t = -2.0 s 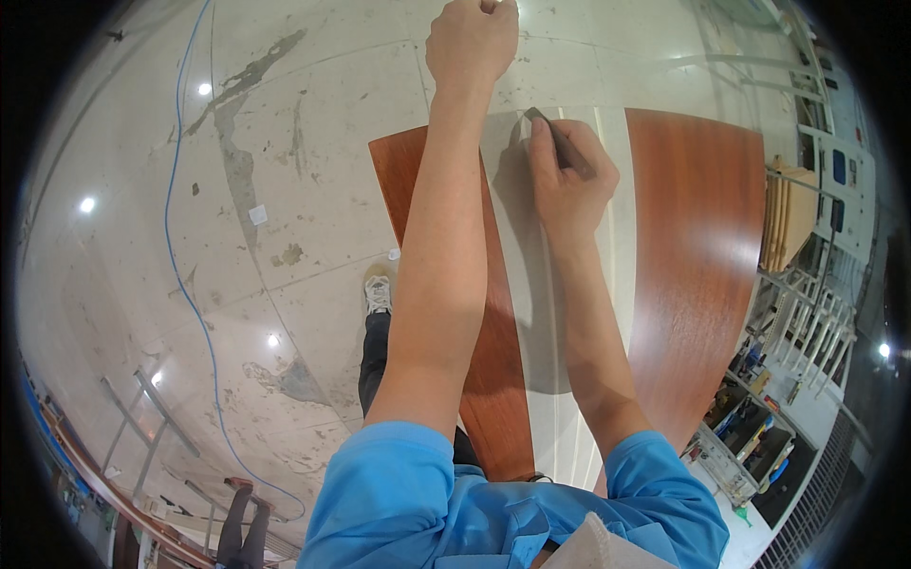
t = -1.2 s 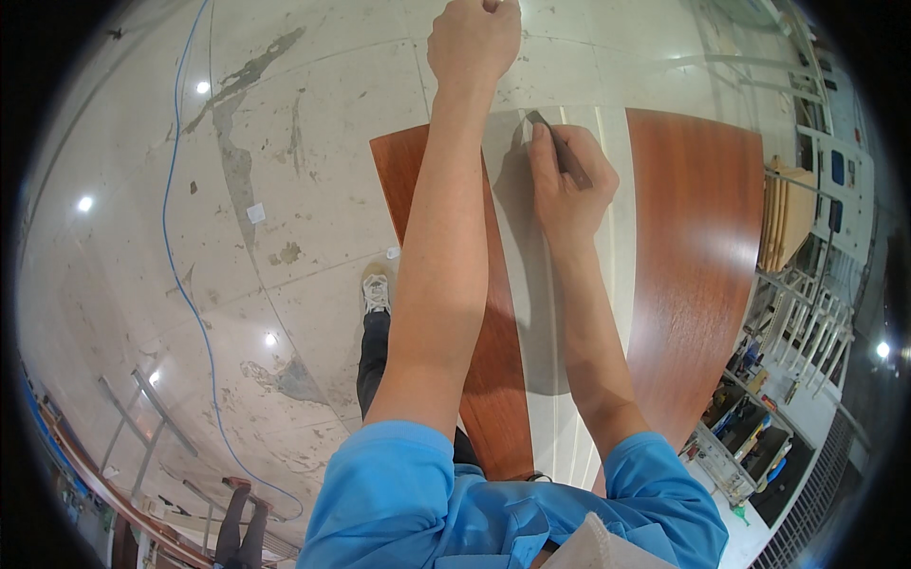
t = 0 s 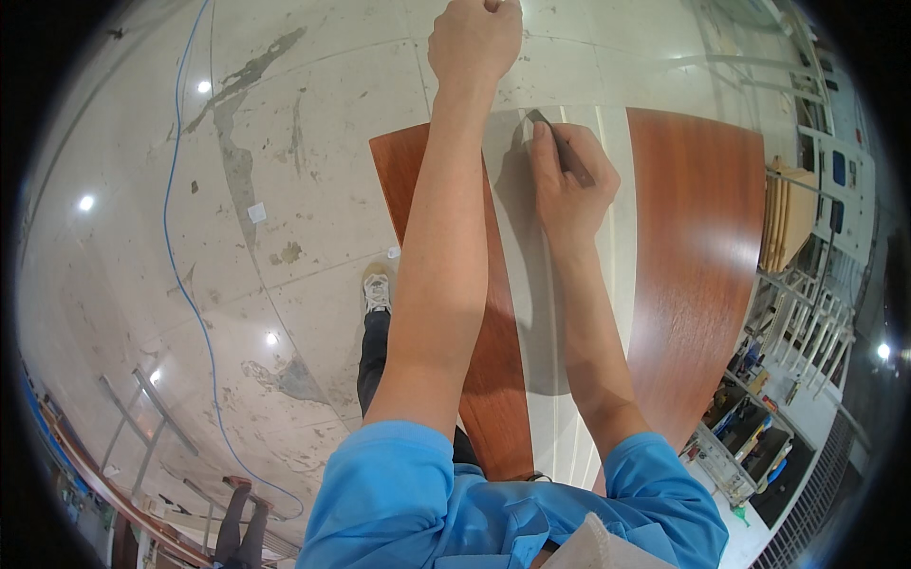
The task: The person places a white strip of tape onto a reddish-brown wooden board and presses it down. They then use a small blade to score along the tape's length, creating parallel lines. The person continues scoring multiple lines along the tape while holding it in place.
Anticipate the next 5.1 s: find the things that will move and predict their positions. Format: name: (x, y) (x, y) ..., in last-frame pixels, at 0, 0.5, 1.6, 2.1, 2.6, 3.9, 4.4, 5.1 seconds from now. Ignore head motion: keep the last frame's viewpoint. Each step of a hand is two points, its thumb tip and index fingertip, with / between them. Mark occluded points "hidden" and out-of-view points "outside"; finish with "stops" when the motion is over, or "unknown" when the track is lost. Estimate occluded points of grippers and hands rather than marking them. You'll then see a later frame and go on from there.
right hand: (540, 127)/(544, 136) (539, 128)/(543, 138) (541, 128)/(544, 141) (540, 133)/(544, 141) (542, 135)/(543, 143) (541, 137)/(545, 145) (541, 142)/(544, 152) (540, 147)/(541, 158)

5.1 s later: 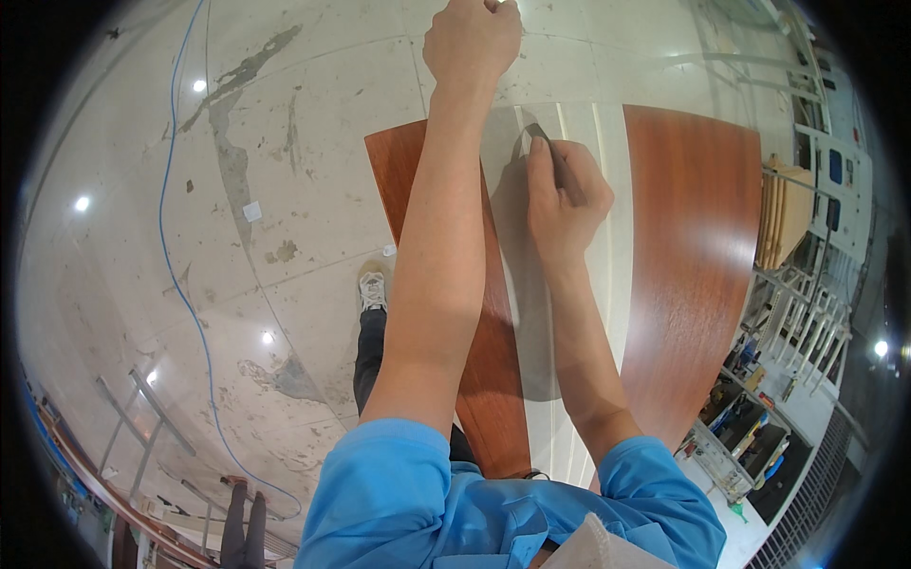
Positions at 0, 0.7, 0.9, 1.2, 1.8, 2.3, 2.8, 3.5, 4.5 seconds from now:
gray utility knife: (557, 162) (559, 170) (585, 176) (605, 213) (567, 149) (556, 143) (558, 144) (555, 149) (554, 159)
left hand: (504, 3)/(485, 13) (503, 4)/(486, 15) (503, 3)/(485, 14) (500, 6)/(482, 14) (490, 14)/(476, 22) (495, 16)/(482, 24) (497, 17)/(486, 27) (493, 20)/(485, 28) (496, 12)/(475, 22)
right hand: (539, 144)/(540, 155) (540, 150)/(541, 159) (561, 158)/(560, 166) (587, 183)/(582, 186) (545, 136)/(543, 138) (533, 132)/(533, 135) (533, 129)/(534, 135) (532, 135)/(535, 141) (532, 144)/(534, 149)

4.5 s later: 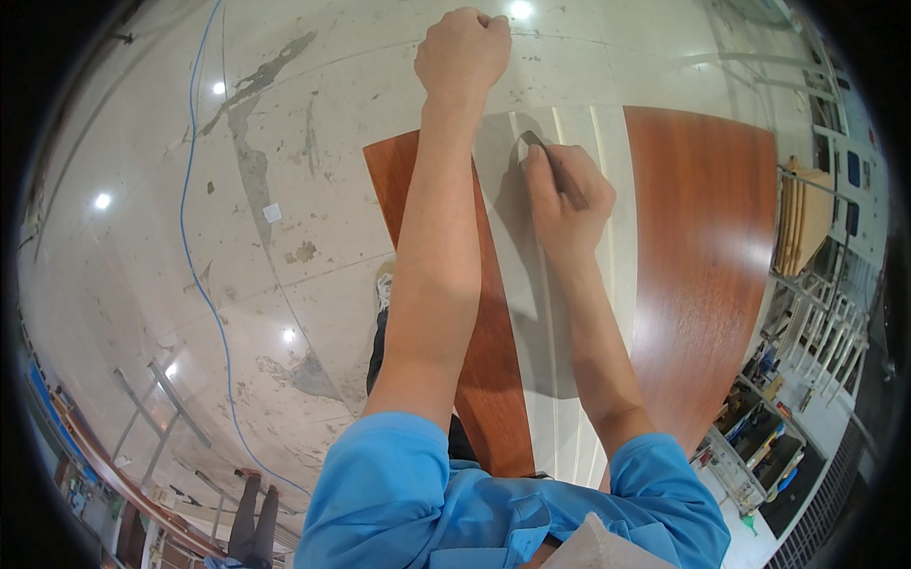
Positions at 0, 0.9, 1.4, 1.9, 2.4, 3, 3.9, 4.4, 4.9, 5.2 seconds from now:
gray utility knife: (557, 166) (557, 158) (556, 158) (553, 164) (554, 164) (554, 161) (553, 170) (554, 178) (558, 192) (627, 250)
right hand: (534, 151)/(537, 156) (536, 143)/(537, 146) (534, 143)/(536, 146) (534, 147)/(535, 152) (535, 148)/(535, 152) (534, 145)/(535, 152) (532, 154)/(535, 159) (532, 160)/(535, 167) (546, 179)/(546, 185) (619, 227)/(603, 228)

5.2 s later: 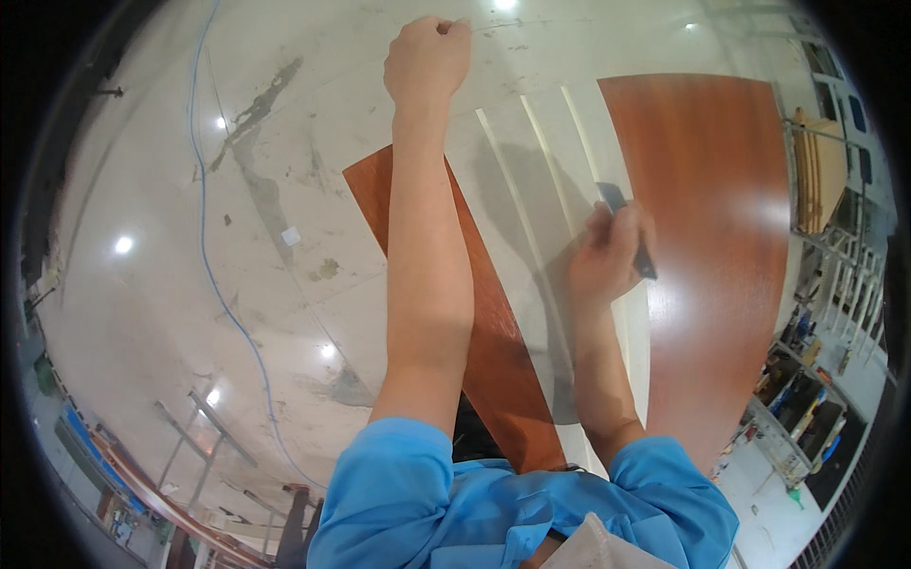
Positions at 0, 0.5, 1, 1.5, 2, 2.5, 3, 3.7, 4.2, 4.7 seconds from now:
gray utility knife: (631, 230) (651, 222) (635, 204) (596, 154) (567, 186) (544, 159) (533, 155) (519, 151) stops
left hand: (460, 27)/(452, 37) (482, 38)/(469, 49) (490, 36)/(472, 52) (437, 94)/(430, 71) (411, 87)/(396, 78) (453, 81)/(436, 103) (463, 95)/(417, 130) (450, 86)/(421, 123) (454, 86)/(425, 121) (457, 85)/(428, 119)
right hand: (619, 207)/(604, 211) (649, 198)/(628, 193) (624, 179)/(625, 172) (589, 151)/(598, 139) (551, 178)/(553, 159) (527, 156)/(523, 135) (515, 150)/(512, 134) (499, 145)/(499, 133) stops

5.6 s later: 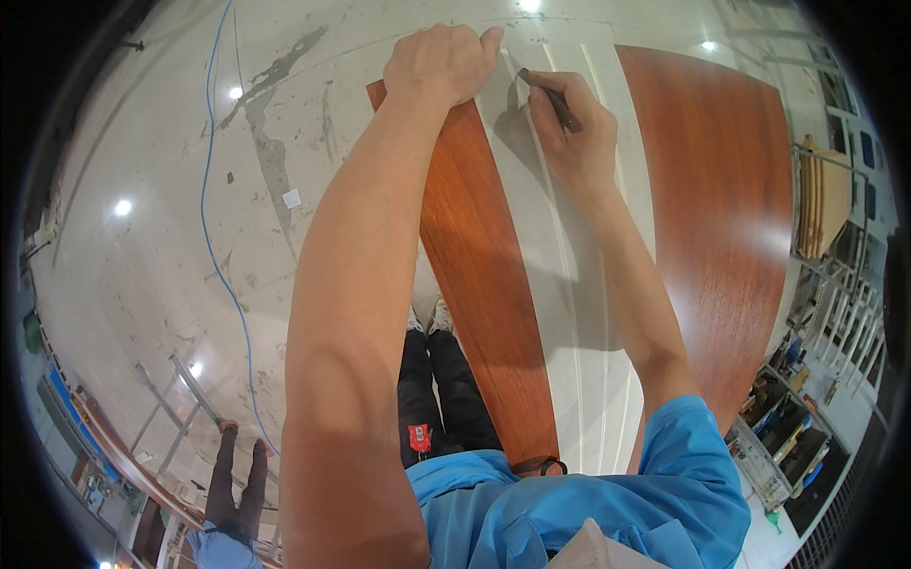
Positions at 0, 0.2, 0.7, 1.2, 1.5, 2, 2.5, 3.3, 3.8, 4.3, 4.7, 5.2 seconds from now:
gray utility knife: (552, 100) (552, 102) (552, 106) (553, 112) (554, 115) (554, 119) (557, 124) (559, 131) (562, 139) (565, 145) (565, 152) (566, 160)
right hand: (535, 90)/(535, 80) (535, 92)/(535, 82) (535, 97)/(535, 87) (538, 104)/(535, 93) (537, 107)/(537, 97) (538, 110)/(539, 100) (541, 115)/(541, 105) (545, 125)/(544, 114) (547, 131)/(546, 121) (550, 138)/(548, 128) (549, 144)/(550, 132) (552, 152)/(551, 140)

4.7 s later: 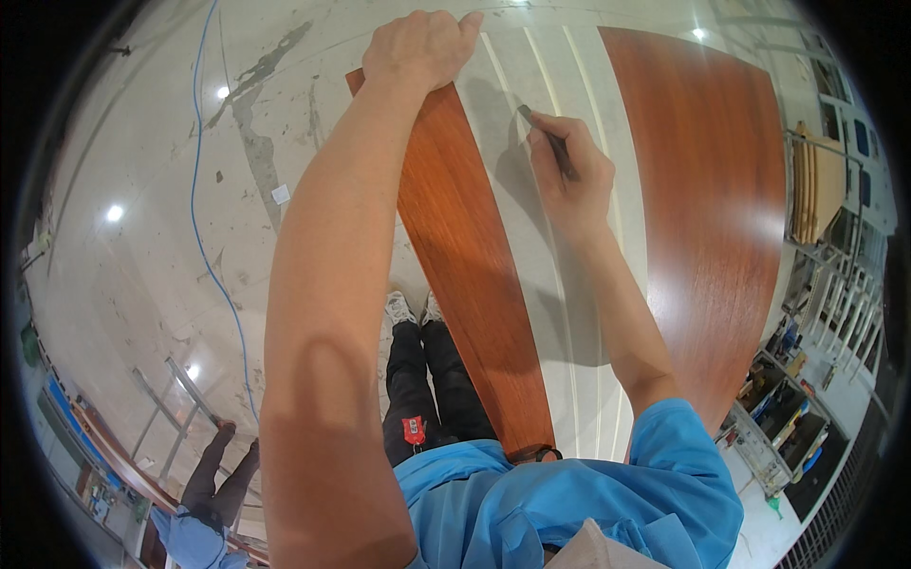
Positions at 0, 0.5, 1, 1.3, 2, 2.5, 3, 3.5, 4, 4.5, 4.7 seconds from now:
gray utility knife: (552, 139) (553, 148) (552, 154) (554, 160) (554, 167) (548, 167) (547, 172) (552, 180) (555, 187) stops
left hand: (473, 14)/(436, 44) (470, 14)/(432, 44) (467, 14)/(430, 44) (467, 13)/(429, 41) (461, 10)/(423, 39) (457, 8)/(421, 36) (456, 8)/(421, 36) (463, 13)/(430, 40) unknown
right hand: (536, 132)/(536, 120) (539, 140)/(538, 128) (538, 146)/(537, 134) (536, 148)/(535, 136) (534, 155)/(533, 144) (533, 160)/(533, 145) (533, 164)/(534, 151) (538, 173)/(539, 162) (540, 180)/(541, 170) stops

